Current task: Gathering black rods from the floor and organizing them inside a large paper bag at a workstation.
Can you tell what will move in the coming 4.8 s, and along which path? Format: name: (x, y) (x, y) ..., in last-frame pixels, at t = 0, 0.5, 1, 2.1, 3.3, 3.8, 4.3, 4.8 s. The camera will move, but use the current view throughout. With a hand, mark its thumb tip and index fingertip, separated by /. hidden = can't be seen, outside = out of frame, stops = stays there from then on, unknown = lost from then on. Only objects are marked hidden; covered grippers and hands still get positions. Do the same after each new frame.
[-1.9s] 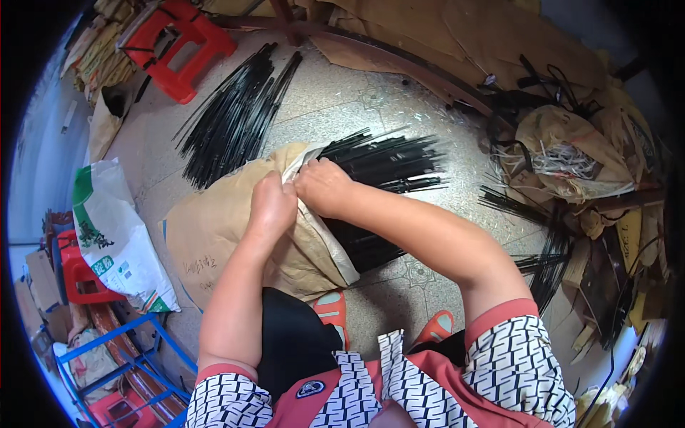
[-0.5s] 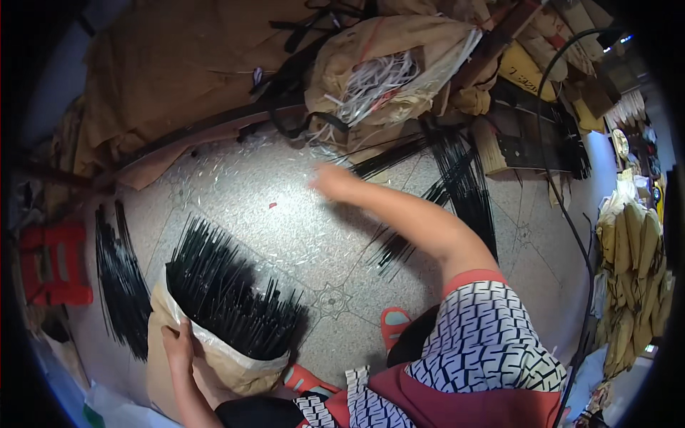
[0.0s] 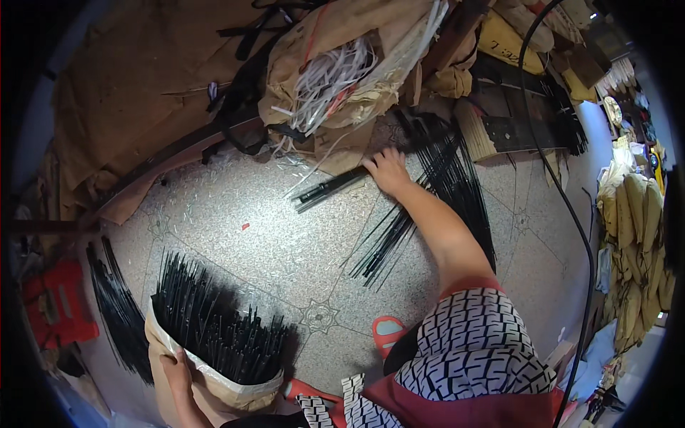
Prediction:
large brown paper bag: (209, 380) (208, 381) (210, 380) (205, 404) (198, 419) (195, 417) (194, 413) (193, 411)
bundle of black rods: (439, 187) (444, 204) (424, 202) (418, 232) outside outside (149, 415) (163, 360)
left hand: (178, 349)/(175, 355) (175, 351)/(172, 356) (174, 348)/(173, 356) (185, 383)/(179, 375) (184, 381)/(176, 376) (181, 381)/(173, 377) (182, 381)/(171, 374) (184, 383)/(177, 377)
right hand: (368, 166)/(376, 158) (463, 202)/(490, 198) (405, 230)/(444, 199) (440, 269)/(449, 241) (200, 321)/(176, 325) (184, 317)/(167, 321) (196, 321)/(177, 322) (196, 370)/(180, 360)

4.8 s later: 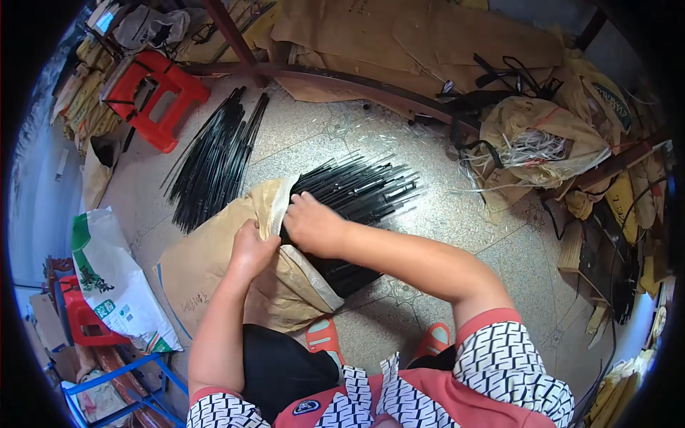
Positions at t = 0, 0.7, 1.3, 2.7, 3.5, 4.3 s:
large brown paper bag: (244, 265) (251, 258) (256, 254) (242, 243) (235, 266) (281, 254)
bundle of black rods: (348, 190) (342, 191) (335, 182) hidden hidden hidden
left hand: (274, 237)/(265, 229) (286, 229)/(271, 224) (292, 229)/(272, 229) (303, 239)/(283, 228) (339, 271)/(319, 284) (303, 179)/(280, 187)
right hand: (298, 237)/(293, 218) (371, 162)/(367, 161) (372, 145)/(368, 154) (315, 233)/(310, 208) (389, 269)/(398, 272) (356, 319)/(340, 324)

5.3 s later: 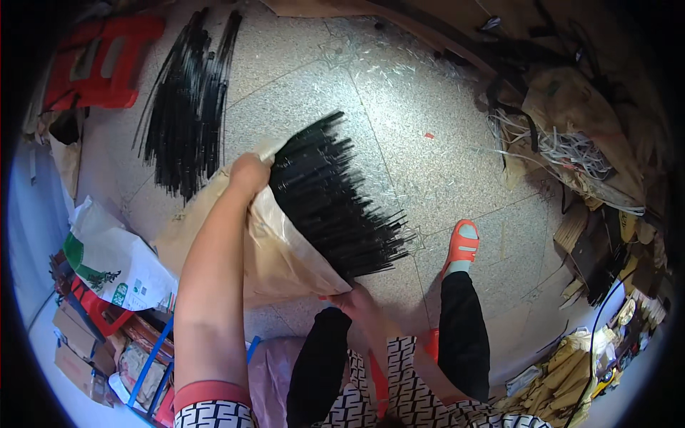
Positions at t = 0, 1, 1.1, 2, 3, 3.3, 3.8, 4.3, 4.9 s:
large brown paper bag: (273, 235) (298, 407) outside (342, 339) (418, 408) (511, 406) (548, 332) (585, 316) hidden
left hand: (274, 159)/(257, 165) outside outside (170, 329)/(183, 316) outside/(265, 392) outside (136, 393)/(135, 366) (170, 412)/(141, 357) outside/(136, 413)
right hand: (343, 273)/(329, 275) (394, 399)/(379, 405) (404, 421)/(387, 422) (508, 356)/(514, 318) (579, 403)/(646, 292) (669, 199)/(659, 190) unknown

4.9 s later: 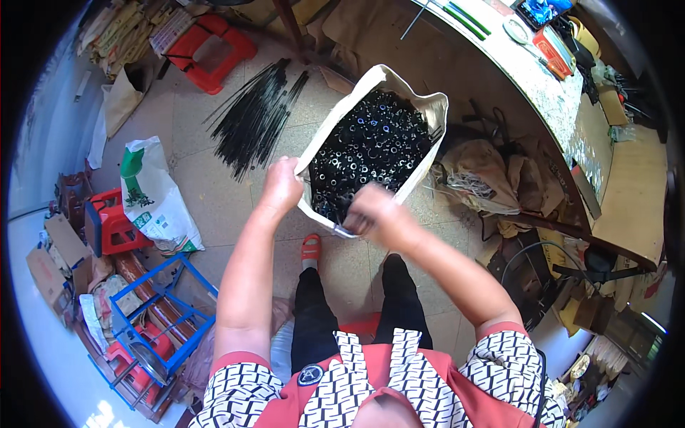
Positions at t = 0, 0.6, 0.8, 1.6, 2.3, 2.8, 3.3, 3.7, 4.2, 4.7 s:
large brown paper bag: (370, 150) (369, 154) (355, 174) (351, 174) (346, 174) (355, 169) (352, 175) (354, 184) (355, 182) (360, 184)
left hand: (290, 174)/(298, 165) (279, 192)/(288, 177) (260, 211)/(267, 196) (278, 208)/(282, 191) (276, 206)/(279, 191) (279, 203)/(284, 187) (281, 206)/(285, 189) (271, 220)/(276, 203) (280, 240)/(277, 224) (319, 273)/(311, 265)
right hand: (360, 217)/(365, 207) (348, 227)/(350, 216) (334, 250)/(328, 233) (315, 211)/(320, 190) (366, 207)/(356, 197) (335, 197)/(343, 194) (341, 264)/(339, 251) (438, 176)/(440, 153) (412, 139)/(419, 117) (377, 131)/(388, 144)

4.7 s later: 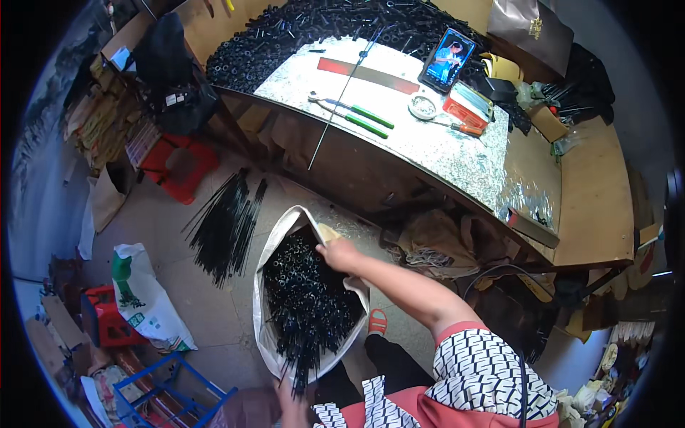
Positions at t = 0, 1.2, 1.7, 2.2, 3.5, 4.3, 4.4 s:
large brown paper bag: (308, 294) (316, 322) (351, 325) (352, 306) (330, 285) stops
left hand: (288, 371)/(281, 364) (250, 343)/(265, 342) (295, 262)/(294, 273) (346, 242)/(340, 245) (289, 346)/(292, 339) (301, 349)/(306, 342) (300, 351)/(305, 343)
right hand: (313, 246)/(327, 253) (358, 296)/(360, 300) (376, 361)/(380, 377) (365, 354)/(361, 364) (386, 282)/(386, 272) (382, 285)/(381, 285) (383, 274)/(381, 283)

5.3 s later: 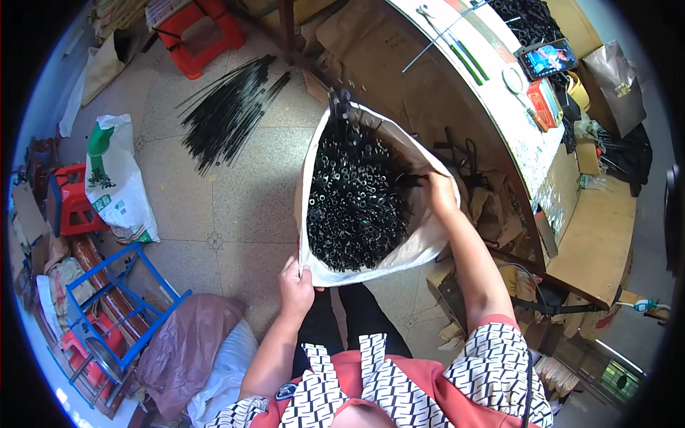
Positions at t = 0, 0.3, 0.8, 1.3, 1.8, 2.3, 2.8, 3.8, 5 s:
left hand: (305, 267)/(312, 253) (305, 270)/(309, 255) (305, 267)/(312, 255) (301, 267)/(308, 259) (300, 267)/(306, 253) (305, 270)/(308, 258) (303, 276)/(309, 261) (305, 283)/(309, 267) (309, 275)/(312, 264)
right hand: (420, 175)/(421, 175) (412, 198)/(409, 186) (397, 196)/(400, 175) (398, 200)/(400, 196) (390, 195)/(406, 181) (388, 193)/(401, 174) (418, 182)/(420, 173) (369, 215)/(368, 206) (356, 255)/(349, 235)

